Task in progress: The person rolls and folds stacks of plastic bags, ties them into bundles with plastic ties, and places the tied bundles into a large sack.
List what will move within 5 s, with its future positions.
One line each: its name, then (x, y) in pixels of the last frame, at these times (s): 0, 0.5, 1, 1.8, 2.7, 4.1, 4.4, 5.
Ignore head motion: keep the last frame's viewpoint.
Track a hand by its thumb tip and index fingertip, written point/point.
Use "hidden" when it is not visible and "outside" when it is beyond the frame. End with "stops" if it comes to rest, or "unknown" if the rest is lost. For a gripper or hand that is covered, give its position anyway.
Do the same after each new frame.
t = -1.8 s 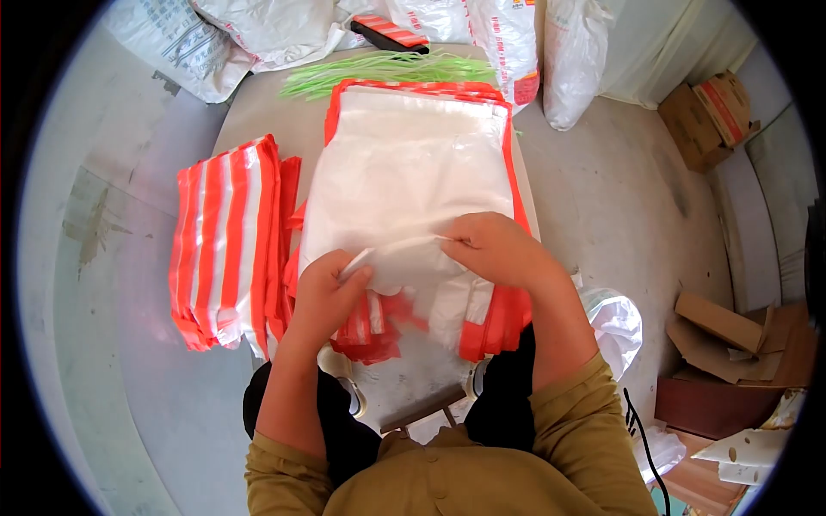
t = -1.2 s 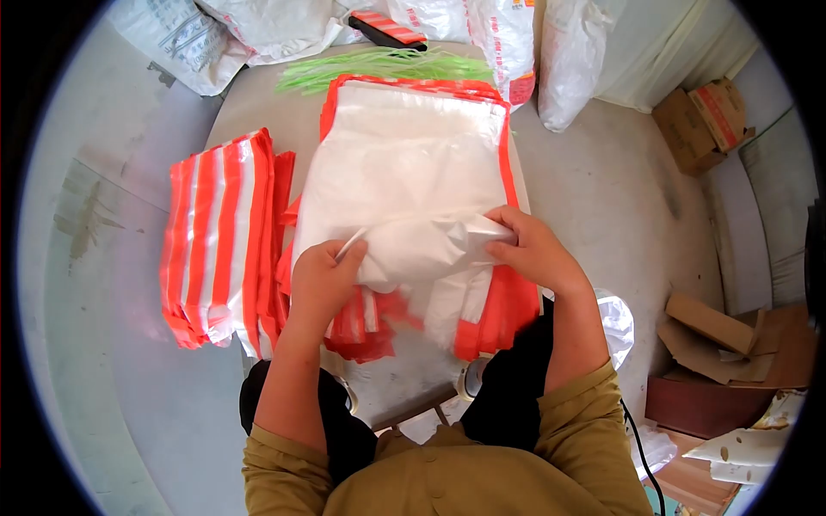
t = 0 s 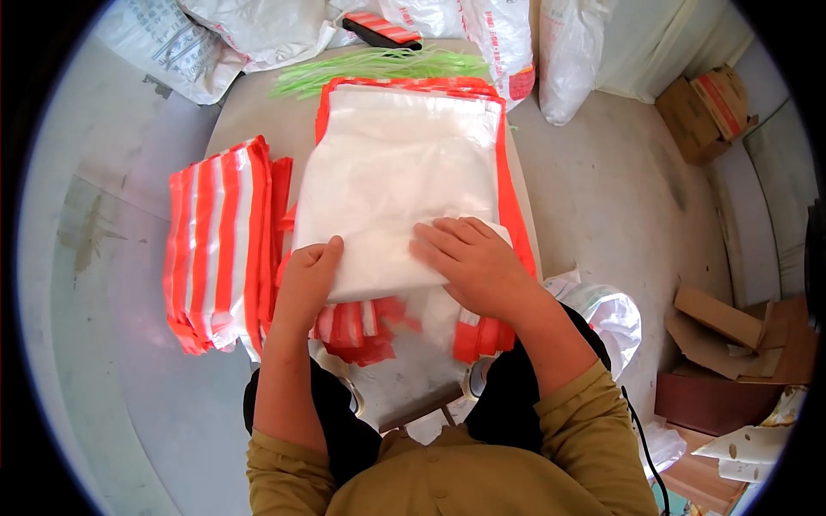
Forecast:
bundle of white plastic bags: (398, 255) (396, 259) (402, 242) (405, 222) (410, 230) (399, 230) (400, 232) (406, 233)
left hand: (340, 239)/(343, 252) (354, 292)/(361, 257) (335, 254)/(332, 250) (316, 220)/(316, 217) (319, 230)/(317, 226) (314, 234)/(304, 217) (318, 236)/(314, 223) (378, 272)/(400, 232)
right hand: (451, 270)/(420, 245) (451, 278)/(422, 251) (487, 241)/(479, 208) (494, 226)/(508, 194) (502, 214)/(500, 200) (470, 188)/(477, 196) (468, 190)/(475, 190) (473, 193)/(480, 167)

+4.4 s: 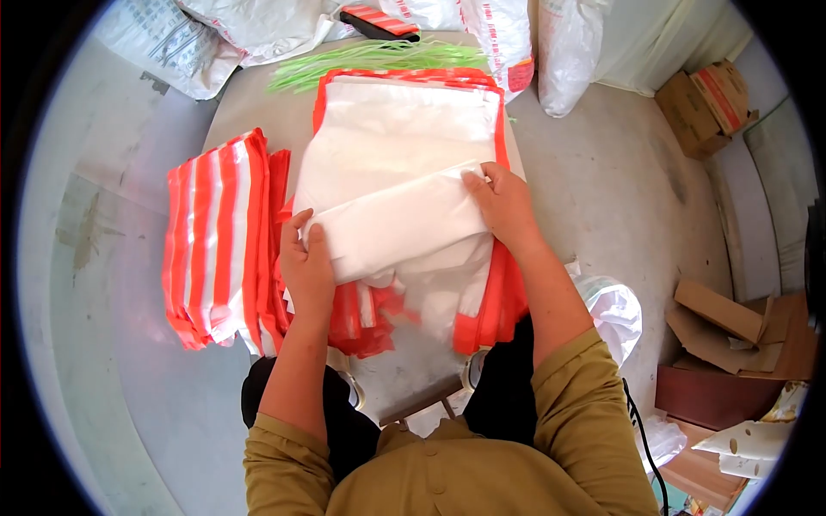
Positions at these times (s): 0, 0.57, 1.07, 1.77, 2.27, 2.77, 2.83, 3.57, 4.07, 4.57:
bundle of white plastic bags: (398, 222) (404, 222) (404, 226) (403, 247) (398, 241) (441, 224) stops
left hand: (315, 227)/(311, 214) (376, 262)/(397, 221) (373, 260)/(392, 219) (385, 277)/(383, 241) (392, 294)/(355, 235) (269, 269)/(270, 257) (266, 285)/(269, 277) (280, 308)/(279, 295) (310, 285)/(301, 256) (290, 264)/(273, 241)
right hand: (466, 179)/(473, 179) (471, 182)/(478, 157) (453, 230)/(434, 214) (424, 214)/(440, 165) (407, 221)/(433, 184) (440, 205)/(458, 165) (447, 201)/(461, 164) (448, 204)/(464, 165) (439, 204)/(454, 171) (439, 205)/(455, 168)

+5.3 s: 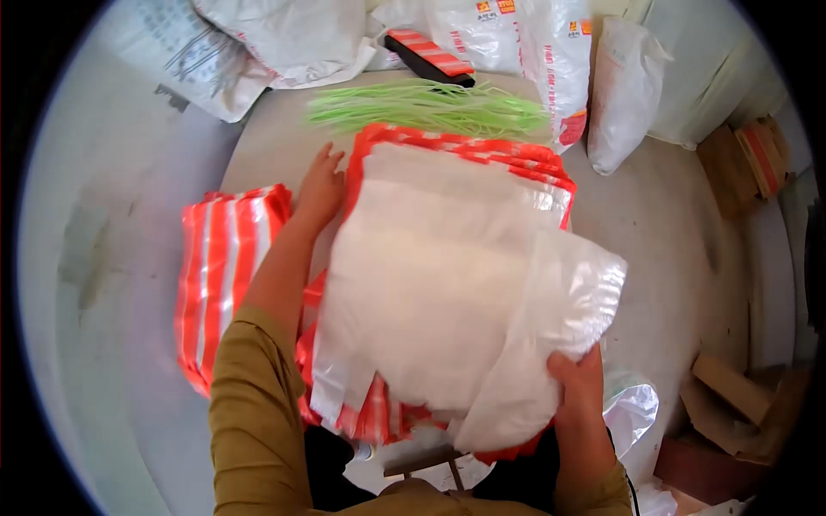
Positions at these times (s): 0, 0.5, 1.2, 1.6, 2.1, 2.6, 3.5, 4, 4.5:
bundle of white plastic bags: (542, 338) (554, 327) (547, 350) (562, 321) (560, 346) (431, 497) (442, 369) (461, 360) (458, 381)
green plastic tie: hidden hidden hidden hidden (320, 153) (332, 411) (499, 363) (534, 370) (382, 325)
left hand: (336, 173)/(340, 155) (338, 163)/(336, 158) (333, 181)/(333, 157) (342, 148)/(338, 144) (295, 170)/(297, 167) (407, 480)/(412, 448) (412, 359)/(412, 333) (446, 345)/(441, 324) (433, 351)/(422, 344)
right hand: (545, 357)/(562, 310) (553, 349)/(563, 308) (548, 362)/(564, 316) (562, 339)/(571, 302) (558, 363)/(567, 313) (459, 498)/(425, 436) (521, 376)/(519, 362) (579, 408)/(561, 409) (448, 385)/(422, 361)

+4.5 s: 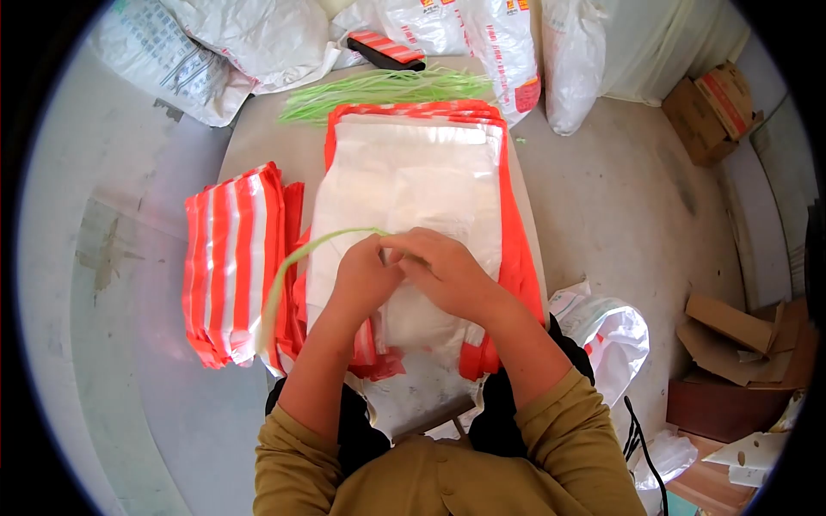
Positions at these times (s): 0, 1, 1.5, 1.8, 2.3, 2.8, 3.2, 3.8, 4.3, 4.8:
green plastic tie: (355, 231) (381, 253) (387, 257) (383, 260) (388, 267) (380, 266) (376, 267) (387, 252) (396, 255) (387, 258)
left hand: (401, 259)/(392, 257) (379, 267)/(382, 255) (384, 264)/(383, 259) (382, 267)/(383, 259) (382, 267)/(382, 264) (377, 265)/(375, 263) (366, 281)/(360, 285) (370, 279)/(377, 265) (385, 276)/(386, 250) (380, 259)/(384, 262)
right hand: (409, 266)/(384, 244) (393, 263)/(391, 257) (401, 262)/(387, 247) (408, 262)/(395, 252) (405, 269)/(399, 261) (385, 276)/(395, 272) (389, 273)/(394, 268) (393, 271)/(390, 266) (393, 265)/(394, 270) (397, 270)/(397, 262)

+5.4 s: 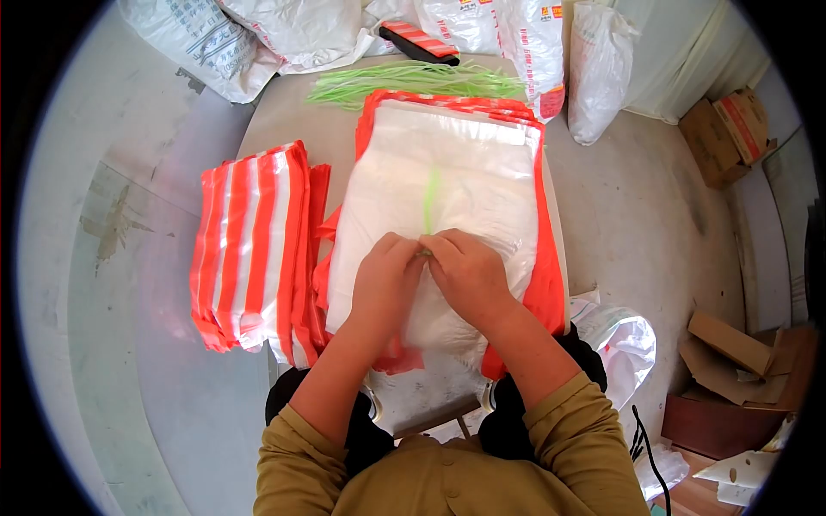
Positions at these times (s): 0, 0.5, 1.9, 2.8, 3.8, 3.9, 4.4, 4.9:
bundle of white plastic bags: (462, 263) (462, 263) (462, 263) (462, 263) (470, 287) (452, 276) (390, 282) (440, 300)
green plastic tie: (427, 237) (429, 238) (432, 249) (425, 247) (443, 275) (435, 270) (398, 263) (449, 294)
left hand: (422, 260)/(421, 249) (421, 257)/(419, 250) (420, 251)/(422, 255) (416, 248)/(418, 255) (438, 287)/(428, 255) (415, 273)/(410, 238) (349, 248)/(418, 242) (418, 291)/(420, 256)
right hand: (437, 258)/(426, 241) (438, 254)/(432, 244) (439, 253)/(440, 230) (436, 265)/(433, 260) (486, 243)/(504, 191) (510, 236)/(514, 183) (438, 268)/(445, 220) (461, 232)/(458, 216)

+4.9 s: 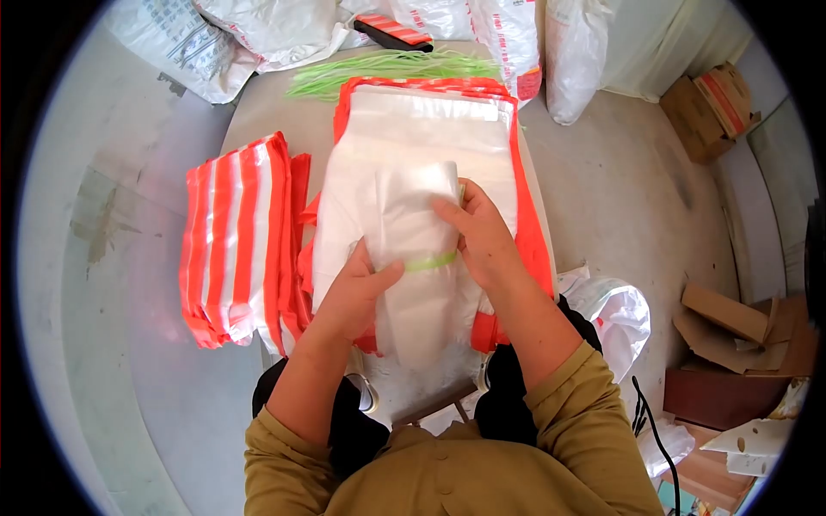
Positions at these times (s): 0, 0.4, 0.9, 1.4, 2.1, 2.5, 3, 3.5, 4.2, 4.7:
bundle of white plastic bags: (418, 262) (426, 272) (422, 293) (416, 310) (434, 309) (432, 301) (401, 263) (386, 258) (350, 241) (347, 249)
green plastic tie: (430, 262) (440, 279) (426, 303) (415, 322) (444, 326) (440, 318) (409, 279) (390, 279) (380, 242) (374, 253)
left hand: (398, 260)/(399, 228) (416, 268)/(409, 238) (406, 301)/(395, 258) (404, 321)/(397, 270) (420, 317)/(426, 281) (421, 295)/(424, 272) (367, 238)/(385, 228) (348, 225)/(360, 212) (284, 208)/(310, 190) (281, 205)/(290, 188)
right hand: (436, 198)/(433, 185) (430, 202)/(426, 187) (434, 274)/(447, 225) (418, 313)/(403, 270) (440, 287)/(438, 220) (457, 226)/(466, 175) (410, 237)/(405, 219) (396, 267)/(399, 216) (397, 298)/(385, 266) (393, 293)/(384, 258)

